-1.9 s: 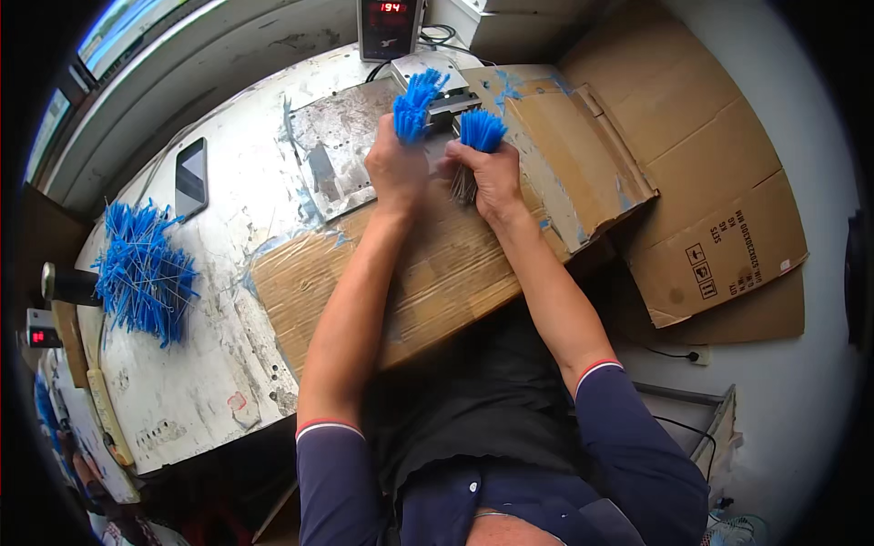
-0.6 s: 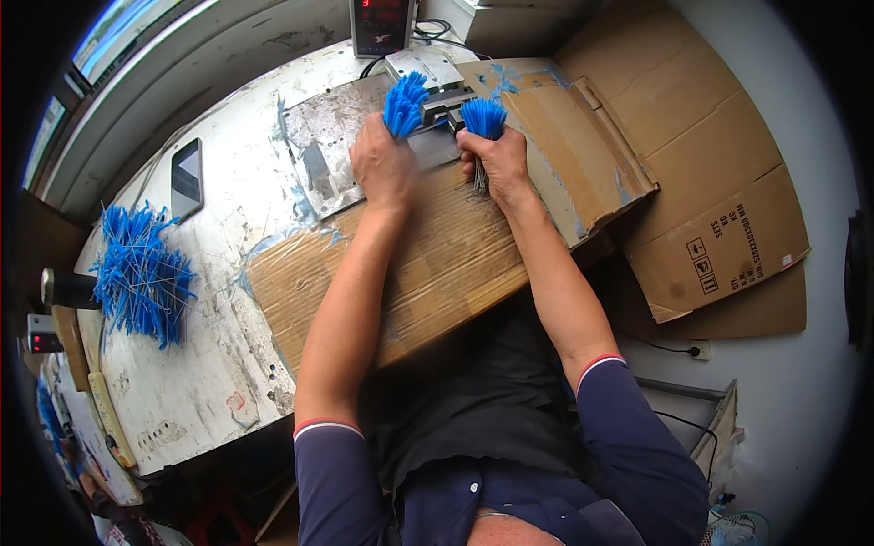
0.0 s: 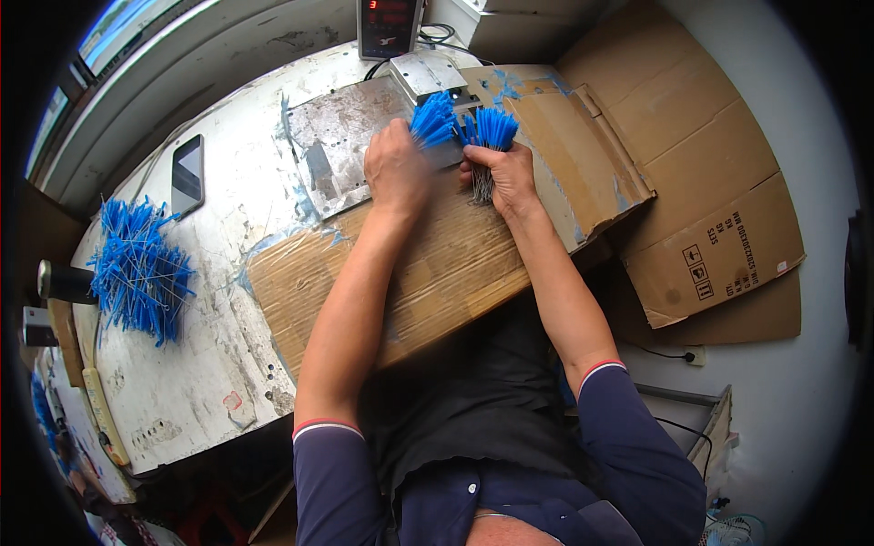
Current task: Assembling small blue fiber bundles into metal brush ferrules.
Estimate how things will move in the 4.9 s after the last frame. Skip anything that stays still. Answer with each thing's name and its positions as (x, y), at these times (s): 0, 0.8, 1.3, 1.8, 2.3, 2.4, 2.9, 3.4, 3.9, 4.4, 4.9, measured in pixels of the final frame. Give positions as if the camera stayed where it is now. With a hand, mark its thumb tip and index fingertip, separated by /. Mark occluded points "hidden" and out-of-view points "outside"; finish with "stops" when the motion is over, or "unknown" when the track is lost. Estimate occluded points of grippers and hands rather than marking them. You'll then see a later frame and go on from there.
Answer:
bundle of blue wire brushes: (430, 123) (423, 113) (406, 109) (383, 109) (417, 116) (423, 116) (428, 119) (381, 105) (394, 110) (422, 116) (436, 129)
bundle of blue wire brushes: (488, 142) (465, 145) (465, 147) (482, 133) (494, 138) (498, 138) (497, 142) (479, 134) (484, 128) (488, 137) (491, 141)
left hand: (405, 141)/(405, 131) (429, 130)/(421, 125) (417, 122)/(412, 120) (394, 123)/(388, 125) (410, 131)/(397, 126) (410, 136)/(399, 125) (409, 138)/(404, 130) (380, 130)/(376, 112) (384, 134)/(381, 116) (402, 136)/(404, 121) (407, 149)/(410, 131)
right hand: (465, 147)/(471, 142) (448, 153)/(450, 149) (443, 161)/(450, 153) (461, 147)/(473, 144) (470, 143)/(477, 140) (472, 141)/(480, 135) (471, 146)/(478, 141) (458, 148)/(464, 145) (459, 133)/(466, 135) (461, 138)/(469, 138) (463, 149)/(471, 144)

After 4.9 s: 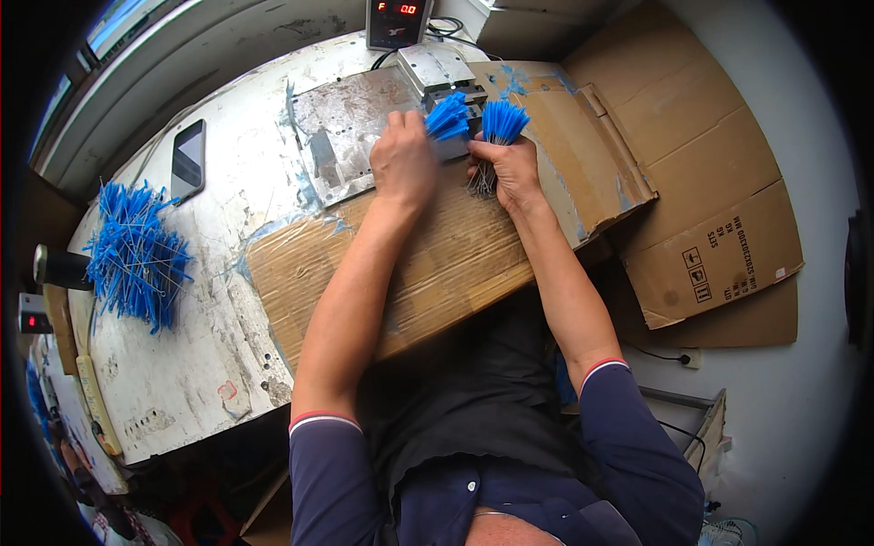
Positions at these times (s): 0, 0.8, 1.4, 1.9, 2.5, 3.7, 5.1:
bundle of blue wire brushes: (444, 120) (426, 107) (446, 123) (419, 102) (437, 112) (362, 103) (402, 138)
bundle of blue wire brushes: (498, 135) (493, 122) (494, 132) (493, 125) (493, 123) (502, 155) (484, 129)
left hand: (413, 140)/(418, 122) (405, 124)/(405, 110) (415, 139)/(419, 126) (404, 126)/(402, 115) (413, 130)/(413, 117) (395, 112)/(393, 110) (413, 163)/(411, 160)
right hand: (470, 142)/(478, 137) (466, 125)/(474, 126) (469, 137)/(475, 128) (464, 137)/(474, 134) (464, 118)/(470, 122) (481, 139)/(477, 144) (464, 121)/(460, 129)

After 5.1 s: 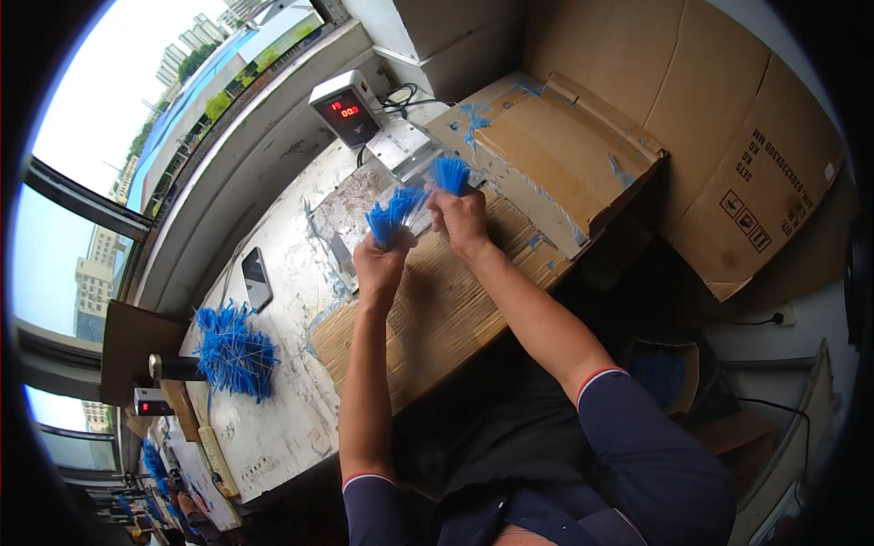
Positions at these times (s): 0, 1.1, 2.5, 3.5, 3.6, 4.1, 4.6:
bundle of blue wire brushes: (389, 221) (382, 201) (380, 195) (413, 216) (397, 214) (389, 210) (374, 223)
bundle of blue wire brushes: (449, 184) (455, 179) (463, 177) (448, 188) (459, 184) (425, 212) (419, 205)
left hand: (406, 237)/(405, 235) (405, 222)/(397, 221) (395, 212)/(387, 212) (418, 229)/(416, 223) (418, 219)/(418, 216) (401, 212)/(405, 210) (396, 215)/(390, 212)
right hand: (428, 187)/(431, 193) (433, 180)/(434, 188) (440, 178)/(440, 183) (425, 192)/(426, 192) (435, 184)/(437, 188) (411, 225)/(411, 224) (405, 216)/(411, 216)

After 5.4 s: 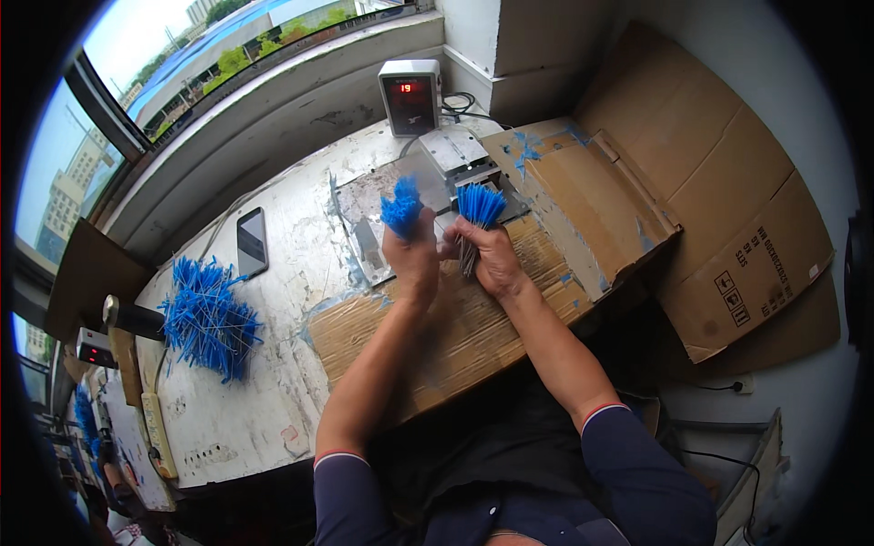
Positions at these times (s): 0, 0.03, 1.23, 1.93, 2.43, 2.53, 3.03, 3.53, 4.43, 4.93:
bundle of blue wire brushes: (402, 213) (396, 210) (392, 207) (412, 201) (454, 206) (455, 206) (441, 194) (421, 193) (454, 202) (422, 192)
bundle of blue wire brushes: (477, 218) (481, 217) (508, 195) (508, 196) (520, 206) (521, 207) (515, 210) (505, 199) (517, 209) (507, 200)
left hand: (427, 209)/(427, 213) (424, 210)/(424, 213) (413, 205)/(412, 206) (418, 208)/(413, 203) (435, 224)/(437, 207) (436, 225)/(436, 208) (429, 215)/(427, 210) (422, 208)/(414, 203) (437, 219)/(435, 212) (423, 210)/(417, 209)
right hand: (460, 218)/(457, 220) (465, 216)/(460, 219) (487, 215)/(500, 209) (488, 211)/(498, 208) (500, 211)/(505, 207) (499, 215)/(504, 211) (494, 219)/(499, 214) (487, 211)/(490, 207) (495, 218)/(498, 215) (485, 212)/(491, 208)

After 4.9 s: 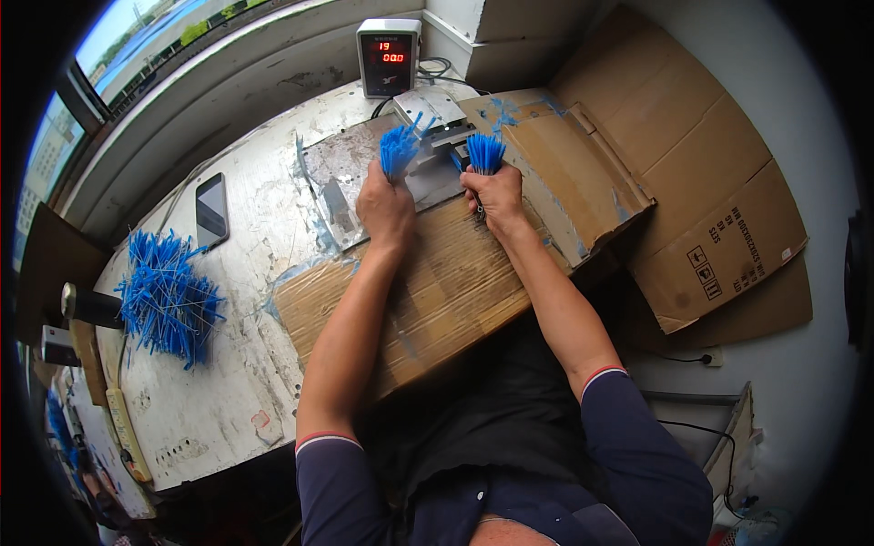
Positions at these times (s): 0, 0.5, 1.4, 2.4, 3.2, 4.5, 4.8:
bundle of blue wire brushes: (396, 153) (424, 158) (422, 156) (427, 159) (412, 152) (435, 162) (430, 159)
left hand: (396, 172)/(390, 171) (406, 178)/(403, 172) (407, 180)/(404, 174) (409, 180)/(406, 173) (404, 179)/(400, 176) (409, 185)/(411, 176) (408, 184)/(408, 178)

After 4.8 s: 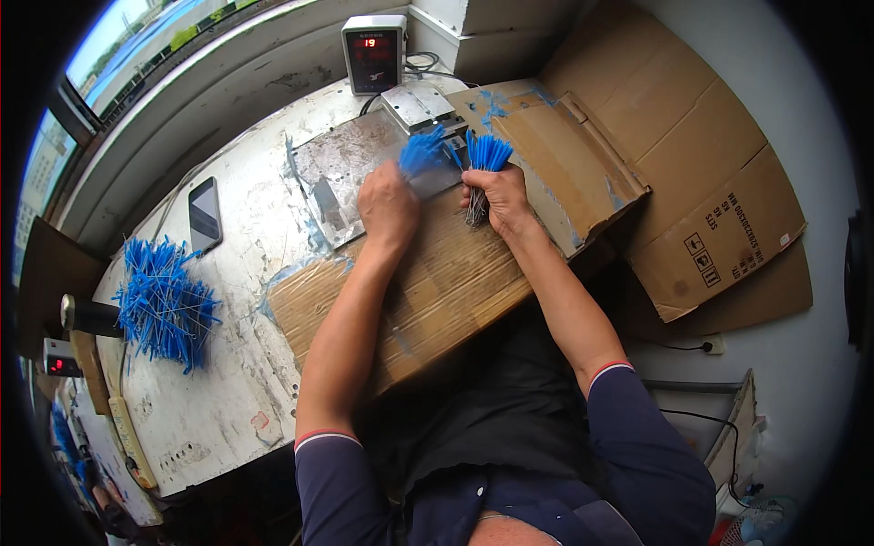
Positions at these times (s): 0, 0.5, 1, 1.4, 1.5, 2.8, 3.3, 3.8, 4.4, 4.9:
bundle of blue wire brushes: (419, 154) (398, 148) (418, 153) (425, 154) (426, 154) (416, 152) (427, 159) (403, 148) (383, 149) (382, 150)
bundle of blue wire brushes: (486, 165) (468, 158) (476, 159) (485, 164) (487, 164) (476, 160) (478, 165) (455, 172) (446, 177) (468, 160)
left hand: (398, 180)/(398, 174) (393, 173)/(387, 168) (403, 177)/(396, 168) (399, 179)/(401, 172) (400, 179)/(402, 173) (399, 177)/(396, 167) (400, 179)/(402, 174) (403, 165)/(403, 156) (397, 159)/(397, 158) (396, 161)/(395, 157)
right hand: (462, 173)/(467, 169) (455, 169)/(458, 172) (453, 161)/(460, 166) (462, 172)/(470, 168) (463, 173)/(470, 169) (457, 163)/(462, 162) (458, 168)/(465, 164) (436, 186)/(442, 179) (425, 189)/(428, 178) (450, 174)/(458, 167)

